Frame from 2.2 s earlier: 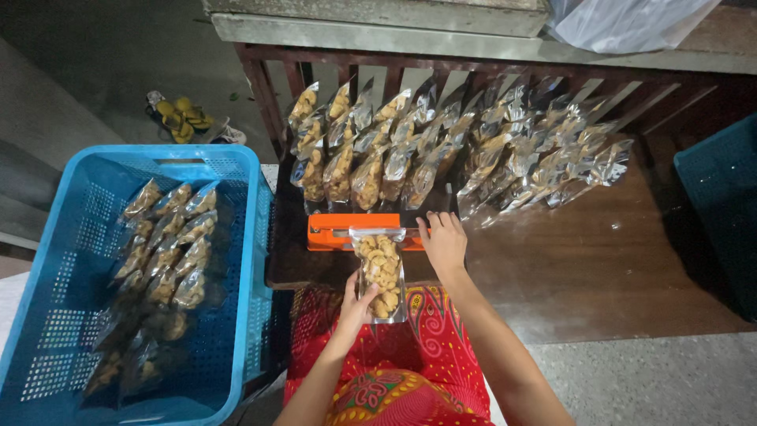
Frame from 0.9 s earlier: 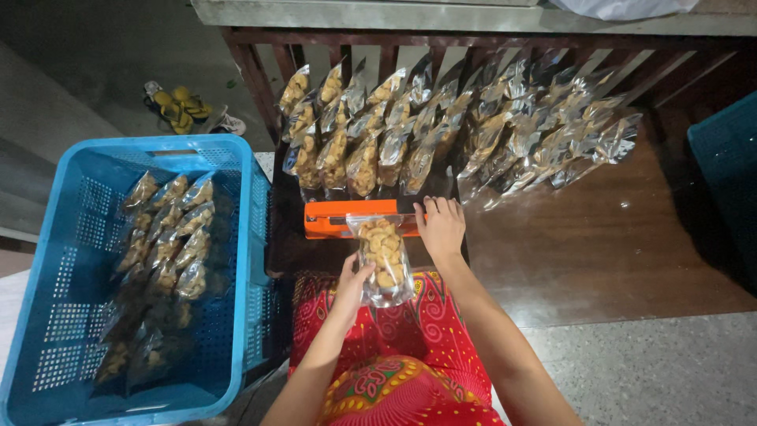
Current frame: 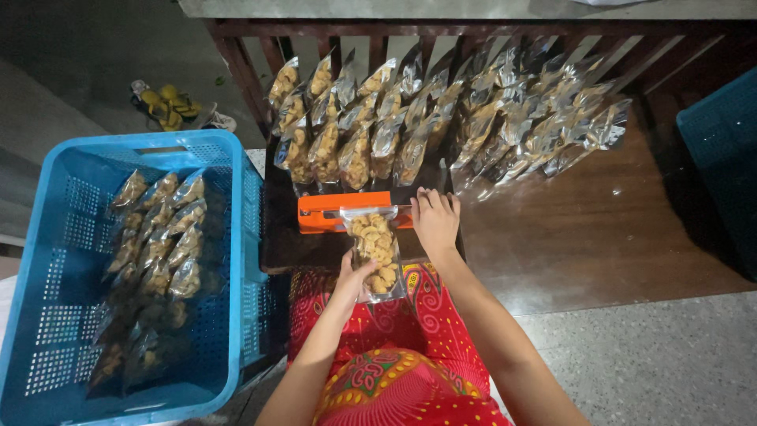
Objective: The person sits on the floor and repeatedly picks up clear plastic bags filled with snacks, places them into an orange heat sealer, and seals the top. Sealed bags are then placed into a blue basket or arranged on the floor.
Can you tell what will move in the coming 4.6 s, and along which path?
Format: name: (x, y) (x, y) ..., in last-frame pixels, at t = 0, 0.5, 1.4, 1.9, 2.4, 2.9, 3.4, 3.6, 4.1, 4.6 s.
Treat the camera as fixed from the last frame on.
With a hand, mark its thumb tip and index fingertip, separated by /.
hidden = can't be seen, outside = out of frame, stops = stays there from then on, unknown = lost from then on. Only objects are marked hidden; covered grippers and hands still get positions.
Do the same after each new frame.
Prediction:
clear bag of snacks: (375, 252) (378, 249) (373, 250) (340, 271) (204, 278) (193, 347) (178, 339) (187, 321) stops
clear bag of snacks: (594, 134) (594, 134) (594, 134) (594, 134) (594, 134) (594, 134) (594, 134) (594, 134) (594, 134) (619, 134)
left hand: (374, 261)/(359, 247) (373, 249)/(366, 242) (366, 259)/(363, 248) (339, 295)/(320, 268) (219, 304)/(165, 294) (189, 324)/(192, 327) (179, 325)/(193, 320) (194, 306)/(206, 302) (263, 237)/(270, 236) (454, 212)/(458, 201)
right hand: (414, 200)/(421, 190) (423, 207)/(423, 190) (423, 219)/(427, 192) (356, 263)/(356, 249) (232, 282)/(229, 236) (176, 336)/(193, 323) (180, 341)/(183, 320) (169, 337)/(164, 312) (505, 174)/(501, 160) (631, 160)/(632, 136)

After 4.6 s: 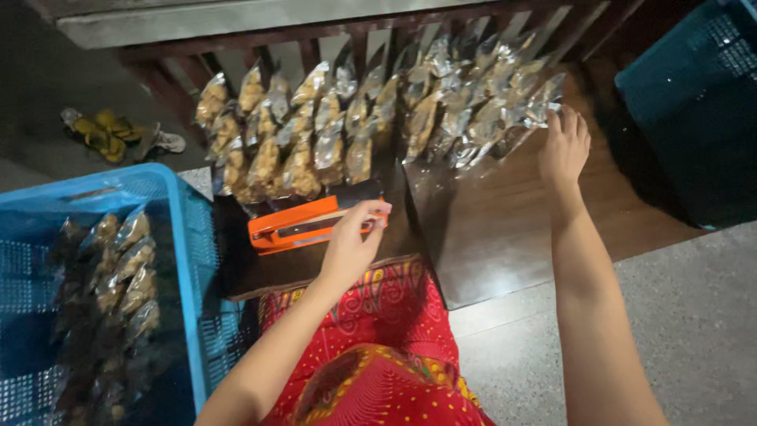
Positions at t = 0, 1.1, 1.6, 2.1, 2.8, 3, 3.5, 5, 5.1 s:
orange heat sealer: (310, 222) (310, 222) (322, 222) stops
clear bag of snacks: (535, 115) (439, 244) (342, 280) (324, 274) (322, 275) (324, 277) (325, 273) stops
left hand: (382, 221)/(384, 209) (427, 274)/(407, 223) (353, 275)/(350, 271) (335, 262)/(333, 258) (333, 266)/(330, 263) (334, 265)/(330, 265) (316, 258)/(334, 262) (336, 277)/(322, 268) (335, 277)/(322, 270)
right hand: (552, 137)/(549, 114) (473, 217)/(458, 209) (368, 183)/(373, 176) (374, 191)/(381, 188) (376, 197)/(380, 197) stops

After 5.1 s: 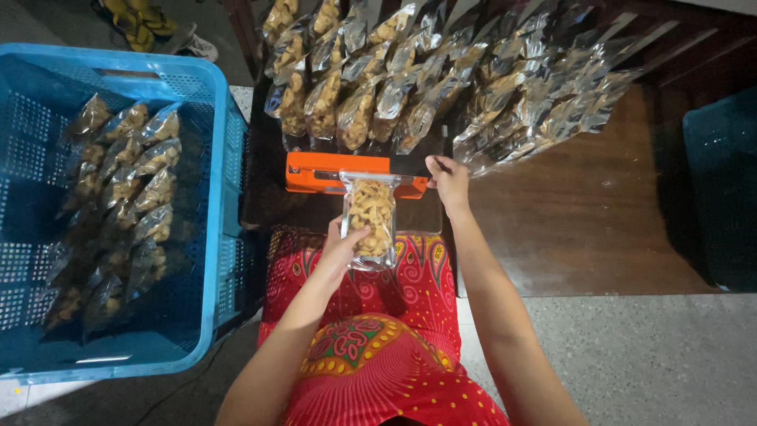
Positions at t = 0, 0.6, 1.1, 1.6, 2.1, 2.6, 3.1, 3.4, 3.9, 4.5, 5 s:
clear bag of snacks: (370, 220) (371, 218) (374, 212) (369, 216) (370, 217) (371, 212) (368, 214) (368, 214) (368, 213) (365, 224) (228, 210)
left hand: (367, 228)/(352, 217) (357, 218)/(354, 210) (362, 213)/(358, 201) (360, 222)/(350, 213) (363, 218)/(352, 213) (361, 206)/(351, 207) (361, 213)/(350, 209) (362, 218)/(364, 213) (361, 223)/(365, 219) (350, 239)/(357, 231) (227, 249)/(191, 216)
right hand: (428, 158)/(428, 159) (429, 156)/(428, 157) (429, 155)/(427, 156) (426, 156)/(436, 150) (419, 162)/(428, 154) (413, 166)/(426, 153) (413, 167)/(424, 164) (414, 167)/(424, 164) (417, 171)/(424, 170) (425, 173)/(428, 167) (234, 203)/(226, 166)

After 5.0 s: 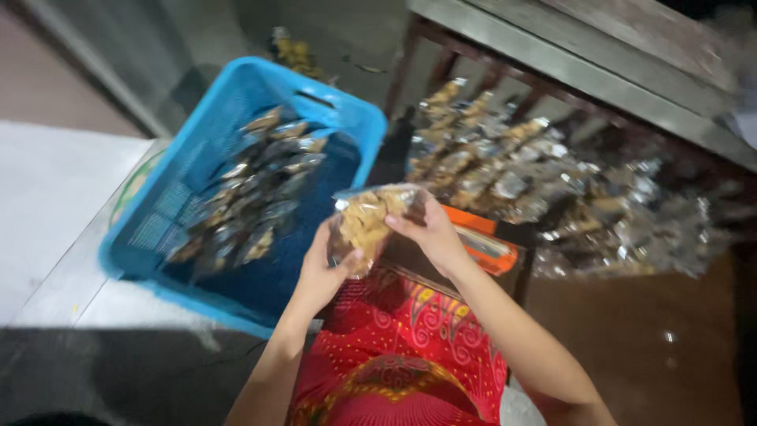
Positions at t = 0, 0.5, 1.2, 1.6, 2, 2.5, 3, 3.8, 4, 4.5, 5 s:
clear bag of snacks: (367, 225) (288, 259) (246, 283) (241, 280) hidden hidden hidden hidden hidden hidden hidden
clear bag of snacks: hidden hidden hidden hidden hidden hidden (698, 293) (696, 382) (696, 396) (698, 410) (692, 407)
clear bag of snacks: hidden hidden hidden hidden hidden hidden (689, 278) (703, 352) (711, 366) (704, 378) (695, 373)
clear bag of snacks: hidden hidden hidden hidden hidden hidden (713, 272) (681, 321) (690, 338) (671, 332) (674, 328)
clear bag of snacks: hidden hidden hidden hidden hidden hidden (754, 255) (730, 301) outside (737, 311) (728, 302)
left hand: (359, 254)/(343, 218) (267, 262)/(279, 252) (246, 275)/(252, 263) (262, 267)/(272, 259) (302, 224)/(310, 220) (618, 263)/(615, 250) (718, 281)/(693, 253) (683, 307)/(666, 301) (696, 318)/(686, 310) (651, 323)/(670, 314) (659, 324)/(663, 299)
right hand: (388, 221)/(392, 192) (302, 247)/(289, 237) (267, 281)/(253, 272) (275, 261)/(266, 250) (579, 280)/(579, 271) (724, 319)/(715, 284) (729, 288)/(724, 266) (706, 366)/(733, 349) (712, 380)/(737, 367) (697, 395)/(726, 384) (690, 393)/(732, 372)

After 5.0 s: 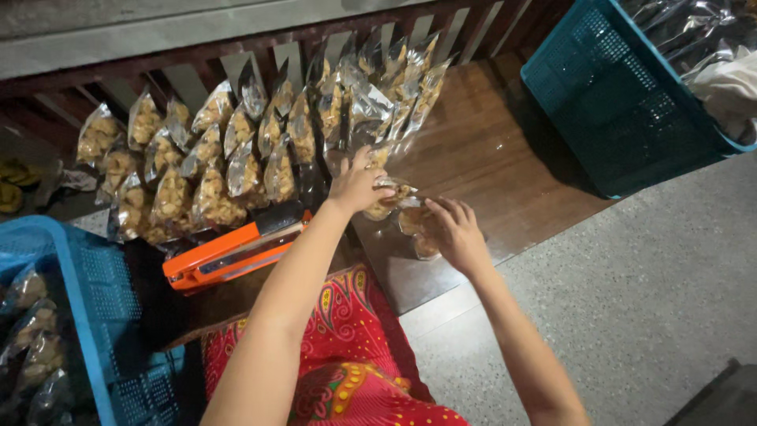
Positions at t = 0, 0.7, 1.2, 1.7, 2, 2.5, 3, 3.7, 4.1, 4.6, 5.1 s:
clear bag of snacks: (370, 166) (353, 173) stops
clear bag of snacks: (330, 112) (330, 112) (323, 104) (359, 136) (366, 151) hidden hidden (364, 155) stops
clear bag of snacks: (370, 115) (370, 115) (365, 107) (399, 143) (408, 170) (416, 172) stops
clear bag of snacks: (427, 95) (427, 95) (427, 95) (427, 95) (427, 95) (426, 95) (434, 128) (433, 149) stops
clear bag of snacks: hidden hidden hidden hidden (394, 98) (390, 95) (382, 119) (392, 138) stops
clear bag of snacks: hidden hidden hidden (320, 81) (320, 81) (320, 81) (320, 81) (320, 81) (320, 81) (320, 62) (336, 79)
clear bag of snacks: hidden hidden hidden hidden hidden hidden (394, 67) (394, 67) (394, 67) (390, 66) (405, 96)
left hand: (392, 197)/(383, 174) (358, 137)/(354, 128) (335, 117)/(319, 103) (347, 143)/(347, 134) (352, 145)/(350, 138) (401, 126)/(406, 95) (388, 116)/(389, 95) (388, 128)/(391, 120) (374, 107)/(372, 97) (366, 88)/(347, 70) (354, 84)/(346, 90)
right hand: (428, 234)/(429, 201) (438, 170)/(434, 150) (386, 111)/(364, 101) (395, 150)/(390, 140) (410, 164)/(421, 159) (438, 105)/(419, 74) (435, 106)/(426, 93) (435, 146)/(442, 149) (420, 146)/(431, 130) (395, 63)/(373, 42) (402, 81)/(403, 76)

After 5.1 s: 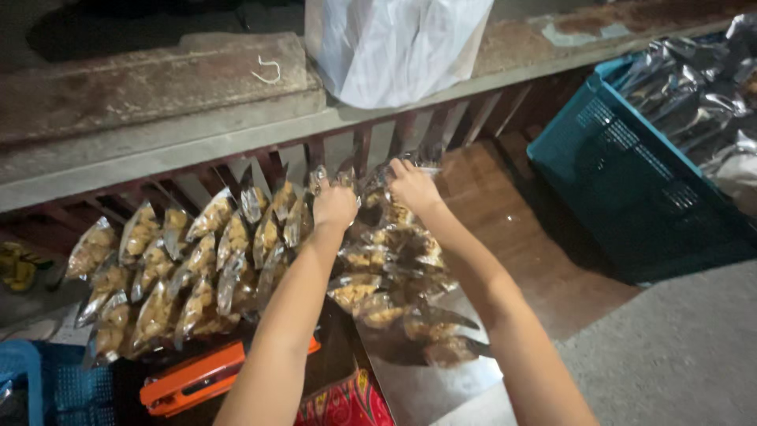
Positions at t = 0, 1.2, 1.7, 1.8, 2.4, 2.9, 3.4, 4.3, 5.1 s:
orange heat sealer: (213, 372) (213, 372) (213, 372) (213, 372) (213, 372) (213, 372) (213, 372) (213, 372) (223, 410)
clear bag of snacks: (451, 351) (451, 351) (451, 351) (451, 351) (451, 351) (451, 351) (430, 374) outside outside
clear bag of snacks: (332, 192) (372, 235) (357, 222) (361, 223) (353, 220) (345, 232) stops
clear bag of snacks: (400, 204) (460, 242) stops
clear bag of snacks: (426, 168) (426, 168) (416, 175) (417, 178) (406, 211) (412, 209) stops
left hand: (349, 195)/(343, 201) (362, 234)/(352, 239) (363, 227)/(348, 201) (359, 230)/(354, 209) (355, 226)/(348, 203) (310, 269)/(311, 250) (267, 393)/(273, 378) outside outside
right hand: (396, 188)/(396, 183) (437, 216)/(440, 209) (441, 179)/(433, 168) (439, 177)/(432, 167) (401, 201)/(397, 183) (471, 325)/(476, 305) (455, 366)/(444, 355) (296, 338)/(300, 320) (293, 331)/(303, 323)

